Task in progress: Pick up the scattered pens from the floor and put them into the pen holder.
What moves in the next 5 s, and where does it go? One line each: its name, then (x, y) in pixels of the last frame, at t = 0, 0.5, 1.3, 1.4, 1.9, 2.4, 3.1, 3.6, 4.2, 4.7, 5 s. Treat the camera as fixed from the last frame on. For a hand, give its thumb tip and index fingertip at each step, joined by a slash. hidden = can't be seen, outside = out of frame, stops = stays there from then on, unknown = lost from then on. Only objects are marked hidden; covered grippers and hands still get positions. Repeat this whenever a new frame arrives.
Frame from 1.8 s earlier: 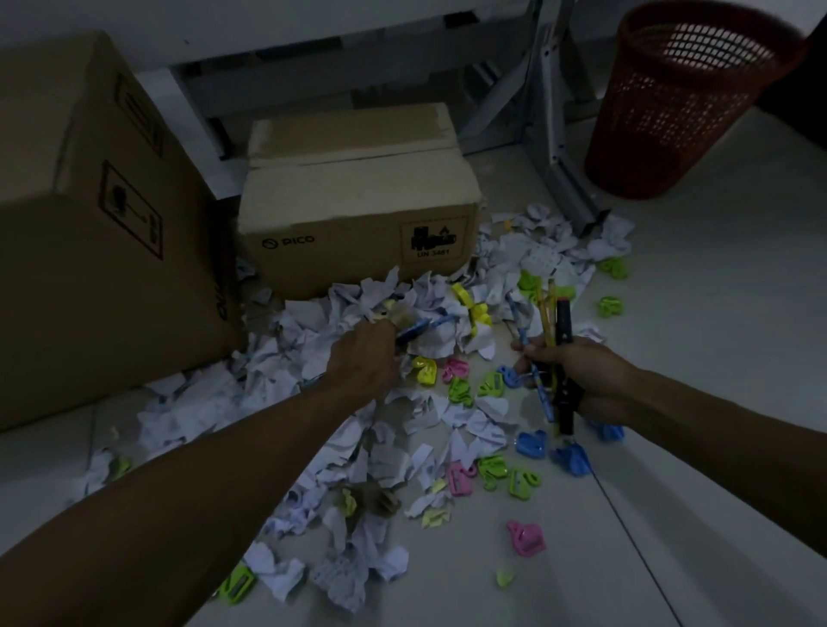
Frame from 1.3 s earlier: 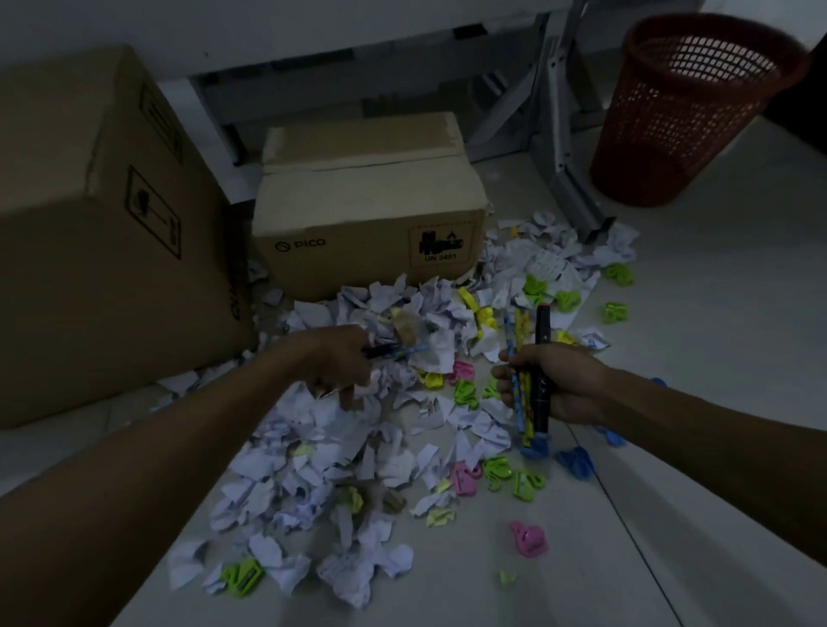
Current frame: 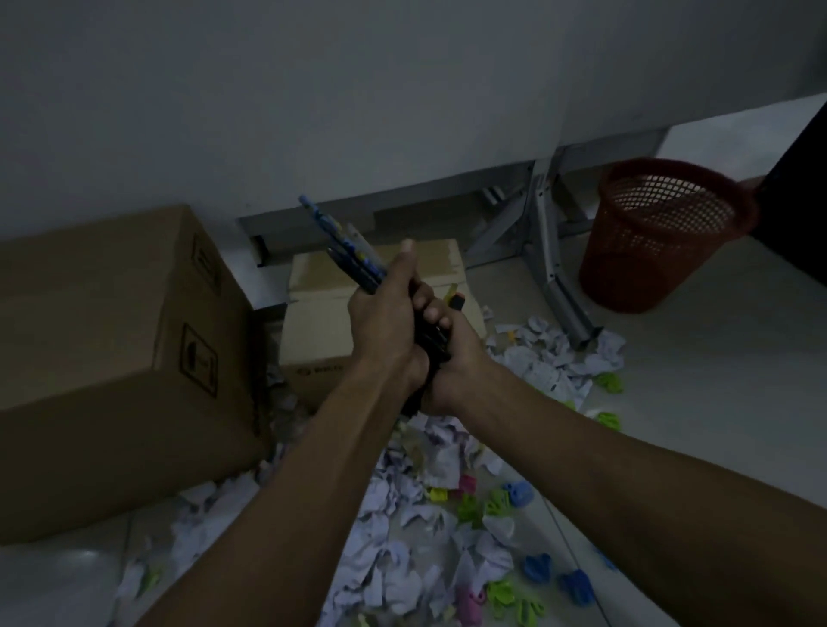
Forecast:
bunch of blue and black pens: (368, 278) outside hidden hidden hidden hidden outside outside outside outside outside
bunch of yellow pencils and black marker: (442, 339) outside hidden hidden hidden hidden outside outside outside outside outside
left hand: (414, 244)/(413, 285) outside unknown
right hand: (416, 307)/(409, 321) outside unknown

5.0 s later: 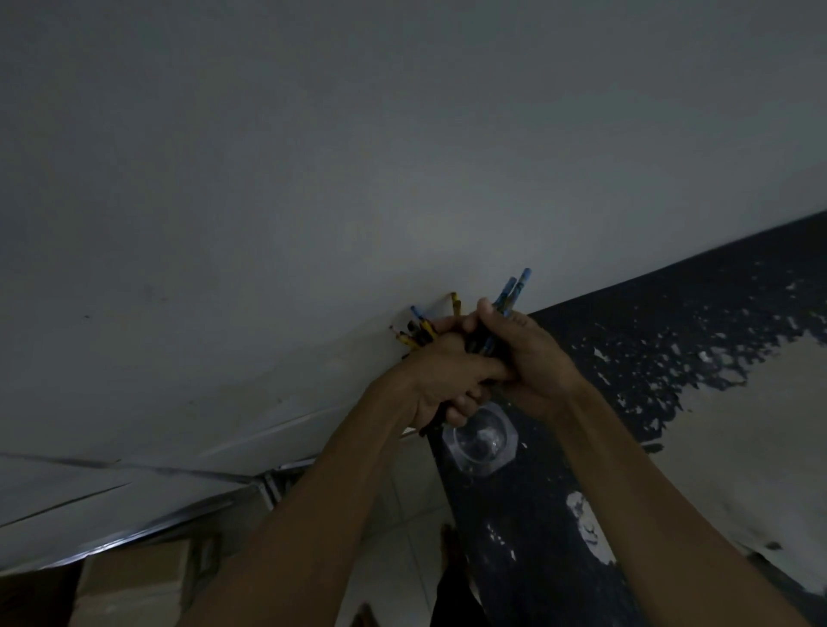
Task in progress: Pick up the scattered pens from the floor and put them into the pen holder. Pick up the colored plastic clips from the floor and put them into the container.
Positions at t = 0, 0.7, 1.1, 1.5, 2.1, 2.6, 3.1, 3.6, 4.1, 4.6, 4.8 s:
bunch of blue and black pens: (486, 336) (540, 295) (474, 315) (466, 327) (447, 326) (447, 327) (447, 327) hidden hidden hidden hidden
left hand: (507, 369)/(495, 373) (400, 378)/(405, 389) (440, 398)/(404, 350) (458, 398)/(427, 340) (467, 365)/(422, 327) (415, 419)/(347, 328) (108, 610)/(10, 555) outside unknown
right hand: (479, 303)/(461, 329) (534, 253)/(529, 291) (462, 287)/(464, 322) (434, 318)/(453, 325) (425, 338)/(440, 323) (418, 333)/(453, 285) (157, 536)/(173, 442) outside outside outside outside

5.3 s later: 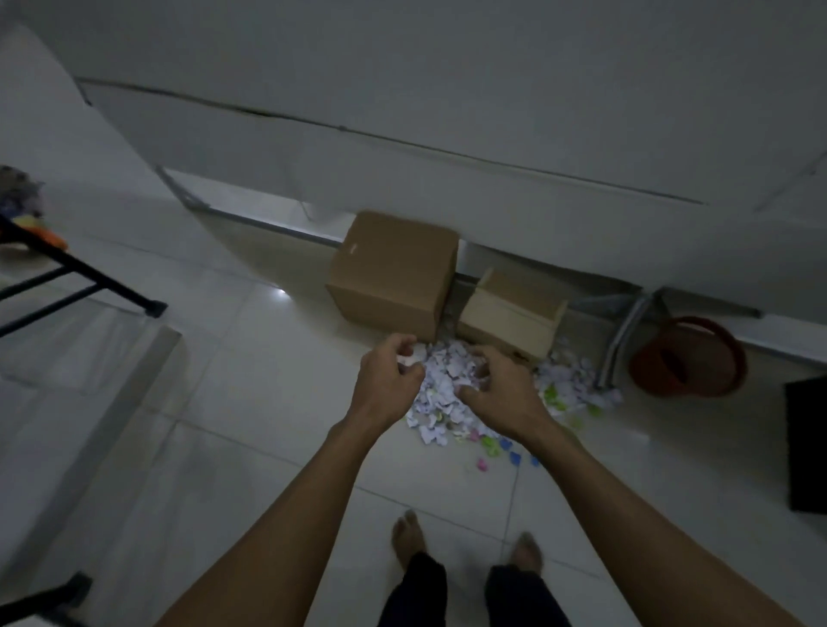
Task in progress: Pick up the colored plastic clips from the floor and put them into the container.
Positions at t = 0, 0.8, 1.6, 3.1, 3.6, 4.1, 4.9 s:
left hand: (420, 361)/(414, 335) (445, 412)/(443, 405) (401, 423)/(393, 420) (483, 449)/(479, 437) (489, 443)/(480, 445) (489, 458)/(487, 457) (490, 475)/(485, 458)
right hand: (456, 382)/(469, 351) (473, 427)/(478, 414) (464, 437)/(467, 431) (490, 447)/(496, 440) (497, 447)/(499, 449) (522, 469)/(523, 465) (494, 460)/(500, 448)

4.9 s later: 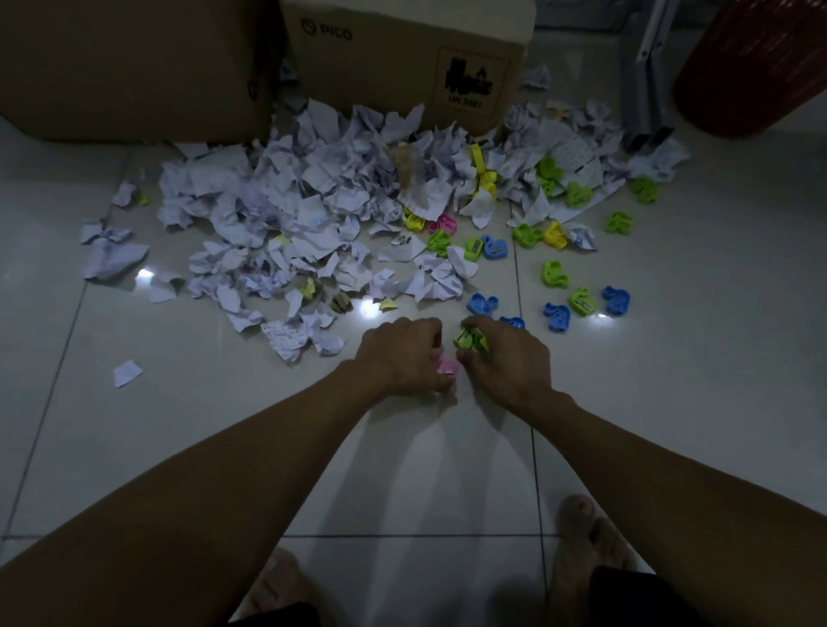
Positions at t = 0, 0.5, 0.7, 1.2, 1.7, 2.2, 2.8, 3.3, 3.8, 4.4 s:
pink plastic clip: hidden hidden (475, 289) (465, 303) (454, 315) (466, 325) (480, 336) (483, 332) (476, 329) (495, 345)
pink plastic clip: (447, 367) (478, 300) (492, 269) (467, 289) (458, 304) (469, 314) (482, 325) (487, 323) (484, 320) (499, 337)
green plastic clip: hidden hidden (628, 242) (624, 275) (621, 303) (618, 326) (618, 334) (624, 329) hidden hidden
green plastic clip: (470, 340) (537, 265) (652, 191) (566, 312) (576, 311) (606, 327) hidden hidden (584, 317) (557, 306)
blue plastic clip: (482, 305) (482, 305) (482, 305) (482, 305) (482, 305) (487, 308) (503, 309) (506, 297) (505, 289) (497, 306)
blue plastic clip: (512, 323) (512, 323) (512, 323) (515, 325) (528, 298) (594, 305) (600, 313) (611, 313) hidden hidden
blue plastic clip: (557, 317) (557, 317) (557, 317) (557, 317) (557, 317) (557, 317) (557, 317) (557, 317) (556, 313) (521, 309)
left hand: (460, 378)/(437, 344) (485, 303)/(465, 331) (495, 250)/(494, 280) (462, 277)/(489, 294) (488, 277)/(476, 298) (506, 313)/(484, 296) (501, 303)/(504, 303) (505, 294)/(530, 286) (488, 272)/(522, 271) (510, 288)/(539, 295)
right hand: (460, 345)/(466, 314) (516, 247)/(525, 269) (591, 236)/(607, 233) (512, 326)/(533, 317) (529, 291)/(535, 307) (597, 300)/(583, 287) (591, 284)/(598, 295) (598, 284)/(591, 284) (542, 325)/(561, 298) (508, 332)/(510, 278)

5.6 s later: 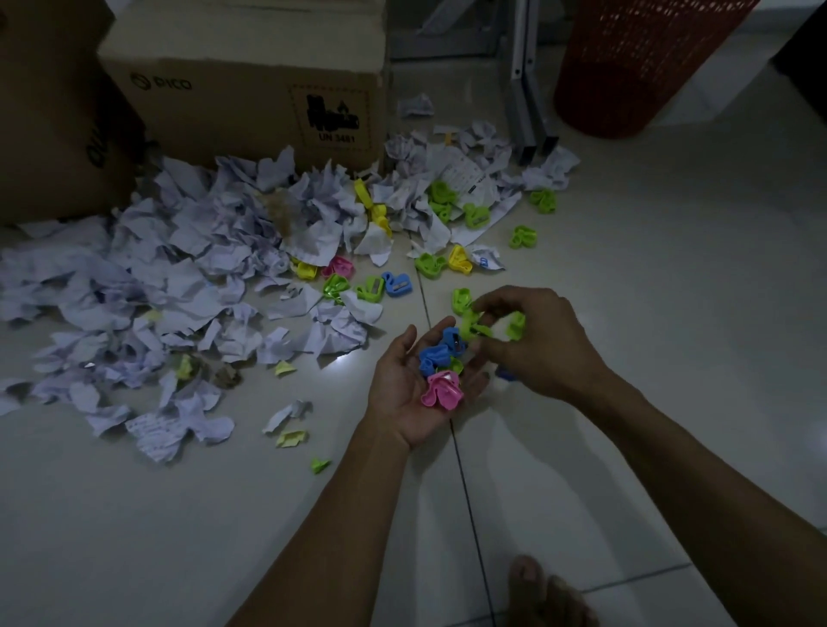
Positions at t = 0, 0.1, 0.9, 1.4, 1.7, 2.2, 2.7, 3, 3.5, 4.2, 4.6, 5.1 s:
green plastic clip: (455, 367) (455, 366) (460, 360) (442, 365) (431, 368) hidden hidden hidden hidden hidden hidden hidden
pink plastic clip: (433, 396) (435, 396) (437, 389) (413, 386) (405, 386) (381, 375) (405, 372) (391, 380) (310, 367) (302, 369) (290, 376) (269, 379)
pink plastic clip: (446, 388) (452, 393) (452, 386) (427, 381) (420, 381) (396, 369) (423, 374) (407, 378) (323, 381) (308, 393) (296, 400) (276, 403)
green plastic clip: (516, 326) (482, 342) (485, 332) (487, 325) (508, 293) (482, 291) (447, 316) (465, 263) (453, 272) (437, 285) (430, 280) (421, 273)
blue plastic clip: (454, 341) (454, 340) (460, 333) (436, 330) (429, 331) (400, 321) (430, 316) (419, 323) (332, 311) (318, 318) (303, 328) (282, 329)
blue plastic clip: (505, 375) hidden hidden hidden (498, 336) (474, 335) (466, 323) (460, 315) (455, 296) (448, 269) (413, 292) (423, 282)
blue plastic clip: (434, 358) (435, 357) (442, 349) (417, 350) (409, 350) (382, 337) (363, 334) (351, 332) (327, 329) (315, 336) (301, 345) (280, 348)
blue plastic clip: (531, 313) (531, 313) (539, 313) (445, 345) (443, 351) (415, 338) (438, 330) (426, 342) (341, 334) (325, 343) (309, 350) (286, 353)
green plastic clip: (473, 327) (441, 352) (422, 366) (397, 366) (390, 367) (363, 356) (392, 348) (375, 357) (287, 357) (275, 370) (261, 378) (240, 382)
green plastic clip: (463, 301) (463, 301) (463, 301) (463, 301) (463, 301) (450, 291) (412, 330) (391, 334) (301, 328) (288, 338) (274, 347) (253, 350)
blue plastic clip: (397, 284) (397, 284) (397, 284) (397, 284) (397, 284) (397, 284) (397, 284) (397, 284) (397, 283) (417, 241) (391, 274) (388, 288)
green plastic clip: (430, 265) (430, 265) (430, 265) (430, 265) (430, 265) (430, 265) (430, 265) (430, 265) (434, 260) (442, 252) hidden hidden
left hand: (420, 328)/(461, 323) (423, 327)/(465, 324) (432, 329)/(471, 317) (410, 324)/(447, 312) (402, 326)/(440, 313) (375, 315)/(409, 302) (411, 310)/(438, 307) (399, 313)/(431, 306) (309, 304)/(349, 288) (302, 313)/(341, 297) (282, 327)/(318, 306) (264, 330)/(300, 307)
right hand: (471, 344)/(474, 309) (439, 373)/(432, 330) (522, 325)/(535, 305) (444, 367)/(435, 321) (460, 306)/(473, 284) (438, 308)/(448, 280) (404, 354)/(392, 299) (412, 280)/(426, 260) (388, 299)/(399, 274) (423, 227)/(387, 219) (369, 251)/(371, 269) (371, 304)/(367, 267)

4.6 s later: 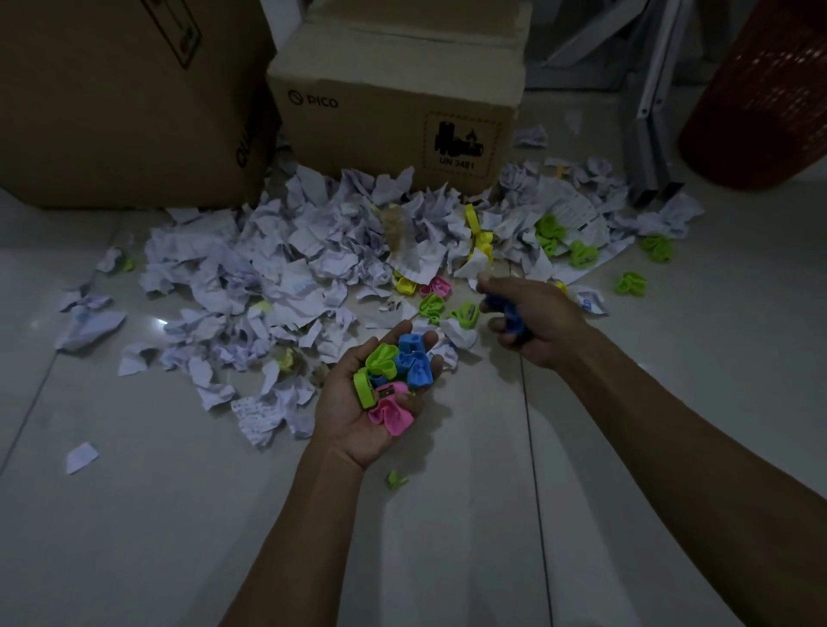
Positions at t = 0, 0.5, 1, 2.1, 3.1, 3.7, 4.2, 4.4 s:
pink plastic clip: (390, 390) (374, 391) (402, 352) hidden hidden hidden hidden hidden
pink plastic clip: (393, 415) (376, 415) (413, 370) hidden hidden hidden hidden hidden
green plastic clip: (541, 318) (532, 310) (524, 302) hidden hidden hidden hidden hidden
blue plastic clip: (411, 346) (394, 345) (430, 306) hidden hidden hidden hidden hidden
blue plastic clip: (516, 326) (530, 319) (547, 311) hidden hidden hidden hidden hidden
blue plastic clip: (404, 362) (388, 362) (422, 320) hidden hidden hidden hidden hidden
blue plastic clip: (419, 371) (401, 371) (436, 330) hidden hidden hidden hidden hidden
green plastic clip: (364, 388) (348, 388) (380, 343) hidden hidden hidden hidden hidden
green plastic clip: (382, 361) (366, 361) (400, 316) hidden hidden hidden hidden hidden
blue plastic clip: (496, 305) (485, 316) (531, 284) hidden hidden hidden hidden hidden
green plastic clip: (467, 314) (464, 315) (518, 250) hidden hidden hidden hidden hidden
left hand: (394, 342)/(423, 326) (378, 343)/(409, 325) (422, 299)/(447, 291) unknown
right hand: (478, 279)/(475, 296) (465, 329)/(465, 291) (520, 253)/(517, 265) unknown

